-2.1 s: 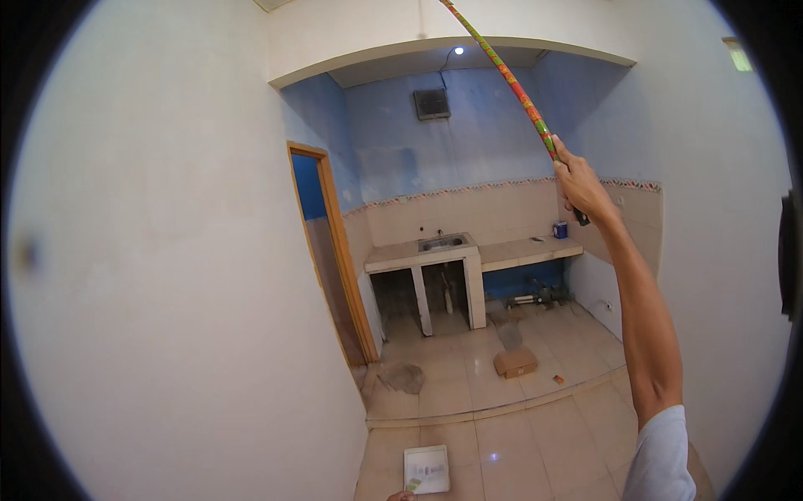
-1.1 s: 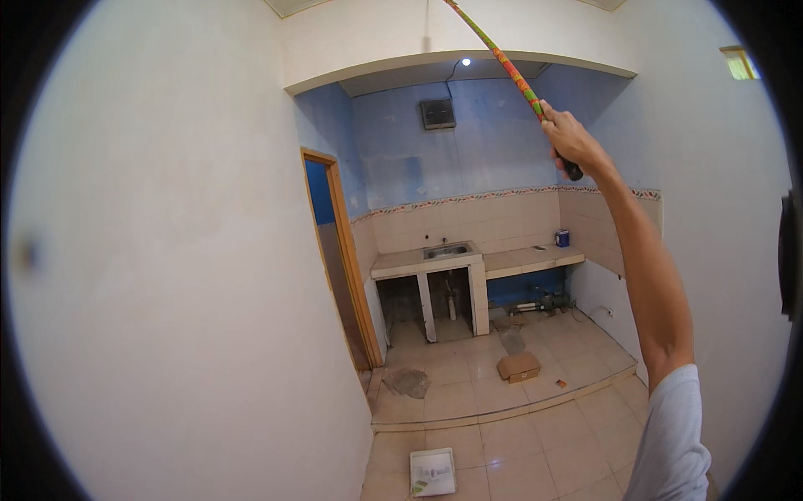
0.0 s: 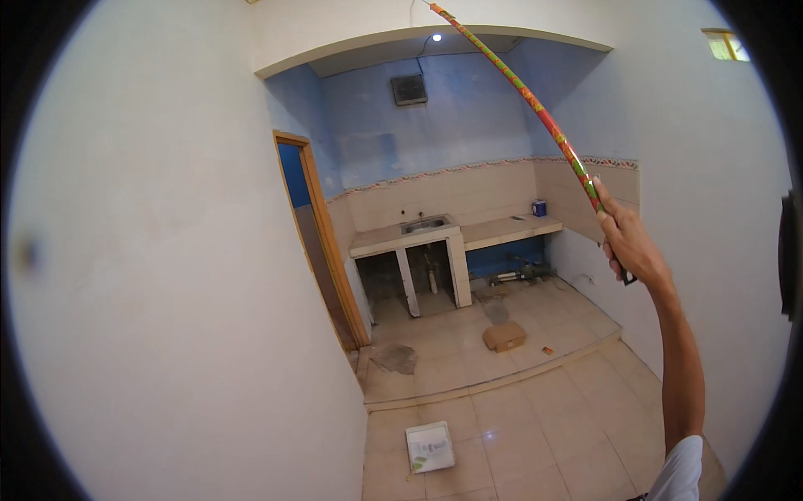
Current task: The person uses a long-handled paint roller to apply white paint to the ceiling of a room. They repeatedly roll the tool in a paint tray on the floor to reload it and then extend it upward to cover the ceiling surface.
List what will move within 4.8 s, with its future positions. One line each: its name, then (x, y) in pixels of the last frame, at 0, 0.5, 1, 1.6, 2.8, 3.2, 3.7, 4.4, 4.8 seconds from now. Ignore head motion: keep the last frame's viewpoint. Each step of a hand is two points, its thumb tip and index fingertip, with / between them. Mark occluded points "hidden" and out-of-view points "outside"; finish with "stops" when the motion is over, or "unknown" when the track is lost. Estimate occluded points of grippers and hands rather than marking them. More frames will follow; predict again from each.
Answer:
long-handled paint roller with orange-green pole: (536, 106) (547, 157) (538, 133) (512, 94) (534, 114) (503, 43) (470, 82) (487, 188) (497, 228)
left hand: outside/(430, 500) outside outside outside outside outside outside (513, 289)/(520, 283) (522, 317)/(531, 314)
right hand: (606, 216)/(598, 181) (616, 303)/(614, 264) (607, 263)/(602, 225) (574, 189)/(566, 157) (605, 231)/(600, 197) (563, 107)/(556, 85) (514, 165)/(512, 135) (525, 365)/(537, 329) (541, 457)/(553, 431)

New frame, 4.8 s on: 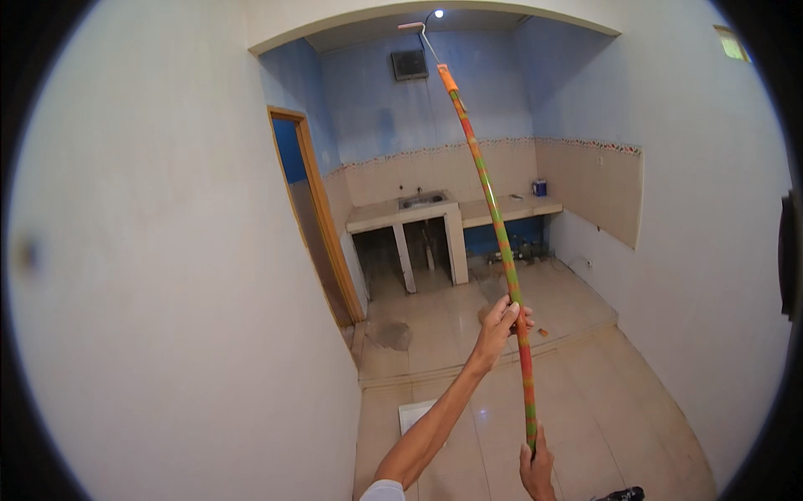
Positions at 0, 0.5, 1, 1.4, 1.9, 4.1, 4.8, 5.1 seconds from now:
long-handled paint roller with orange-green pole: (493, 210) (497, 409) (482, 492) (471, 486) (468, 489) (498, 423) (566, 163) (550, 154)
left hand: (515, 304)/(524, 301) (509, 439)/(515, 443) outside outside outside (530, 473)/(534, 473) (571, 183)/(570, 178) (557, 173)/(546, 163)
right hand: (528, 447)/(542, 422) outside outside outside outside outside (604, 383)/(609, 358) (591, 356)/(594, 326)

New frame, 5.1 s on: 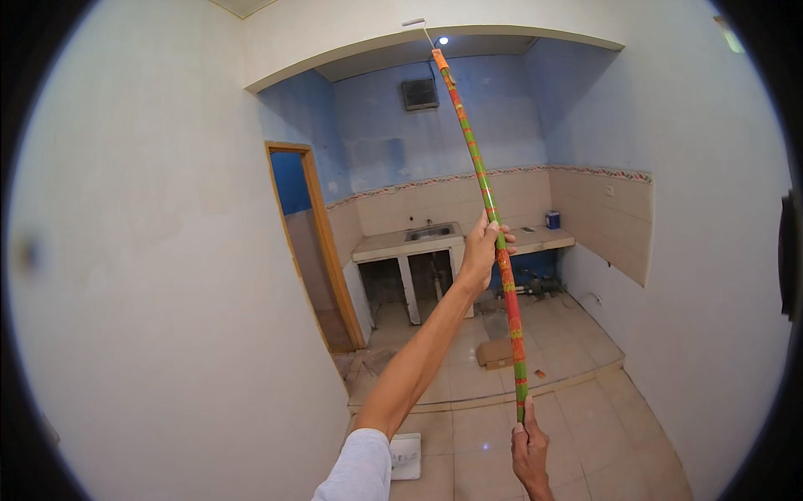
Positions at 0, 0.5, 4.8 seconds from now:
long-handled paint roller with orange-green pole: (487, 200) (478, 198) (457, 138)
right hand: (520, 430)/(530, 399) (507, 415)/(516, 383) (499, 283)/(501, 250)

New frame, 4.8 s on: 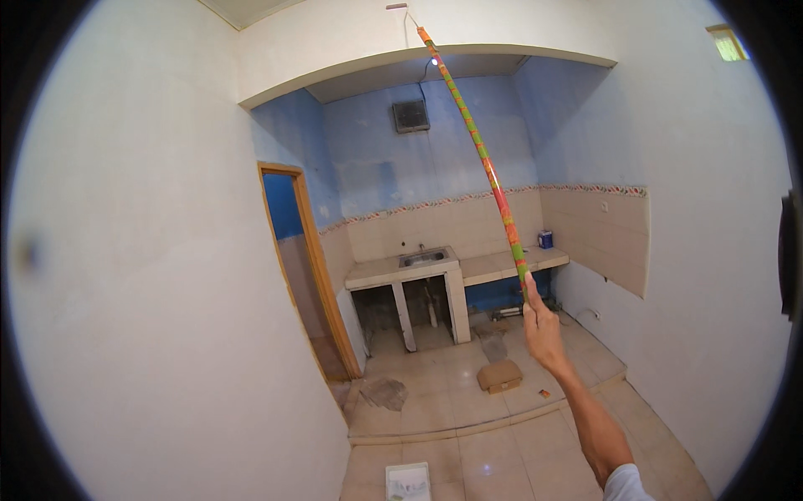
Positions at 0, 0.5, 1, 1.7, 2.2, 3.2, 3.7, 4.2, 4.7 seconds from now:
long-handled paint roller with orange-green pole: (483, 153) (466, 82) (478, 151) (466, 205) (468, 190) (463, 214) (480, 202) (483, 215) (490, 203)
right hand: (530, 305)/(532, 270) (512, 180)/(504, 149) (505, 258)/(508, 223) (489, 371)/(498, 336) (499, 337)/(505, 302) (481, 412)/(493, 376) (514, 391)/(523, 358) (507, 409)/(517, 374) (523, 391)/(532, 358)

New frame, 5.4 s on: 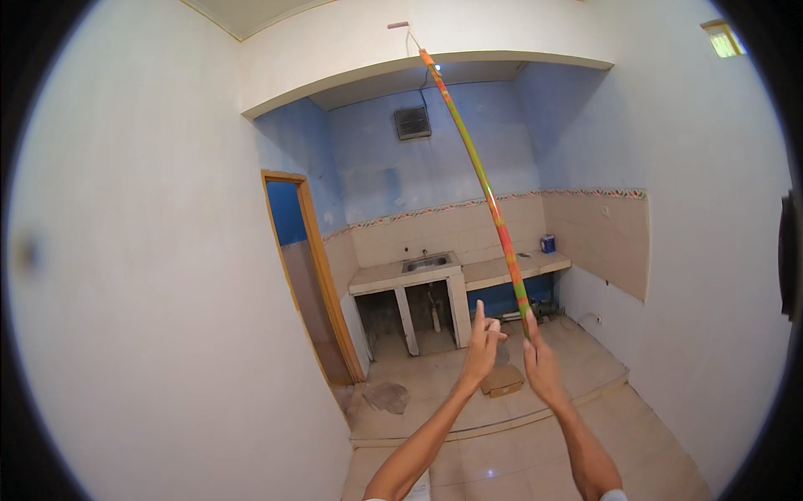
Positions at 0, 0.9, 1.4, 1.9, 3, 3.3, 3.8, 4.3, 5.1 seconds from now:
long-handled paint roller with orange-green pole: (484, 185) (447, 126) (448, 90) (459, 118) (455, 235) (467, 231) (478, 169) (459, 85) (483, 207)
left hand: (498, 325)/(480, 302) (447, 348)/(432, 324) (448, 356)/(435, 331) (444, 366)/(434, 342) (483, 329)/(476, 310) (491, 326)/(483, 306) (470, 329)/(460, 307) (446, 347)/(440, 325) (508, 311)/(502, 295)
right hand: (530, 344)/(536, 310) (486, 240)/(486, 205) (490, 176)/(487, 146) (502, 223)/(500, 188) (487, 440)/(498, 412) (494, 436)/(504, 407) (512, 300)/(517, 265) (498, 172)/(496, 144) (520, 390)/(528, 358)

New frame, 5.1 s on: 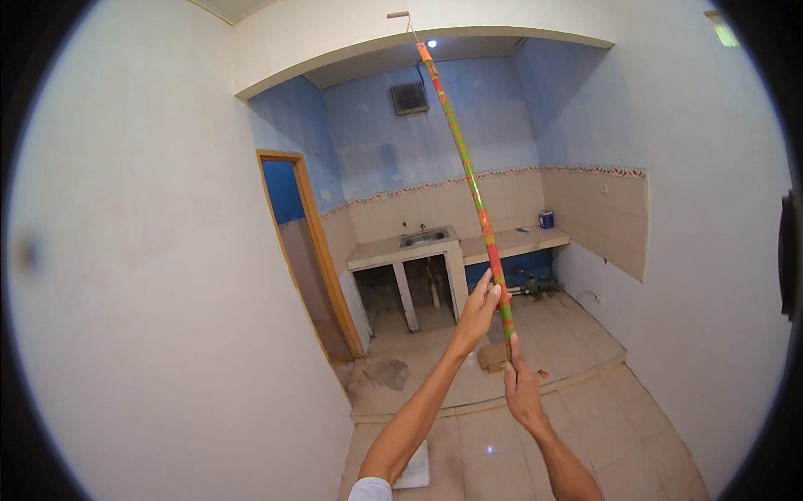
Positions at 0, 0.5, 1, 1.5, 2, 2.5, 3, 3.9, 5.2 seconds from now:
long-handled paint roller with orange-green pole: (472, 183) (476, 210) (502, 276) (496, 468) outside outside outside outside outside
left hand: (497, 287)/(491, 271) (503, 297)/(498, 281) (517, 320)/(521, 312) (504, 476)/(509, 477) outside outside outside outside outside
right hand: (510, 367)/(518, 334) (511, 411)/(521, 381) outside outside outside outside outside outside outside

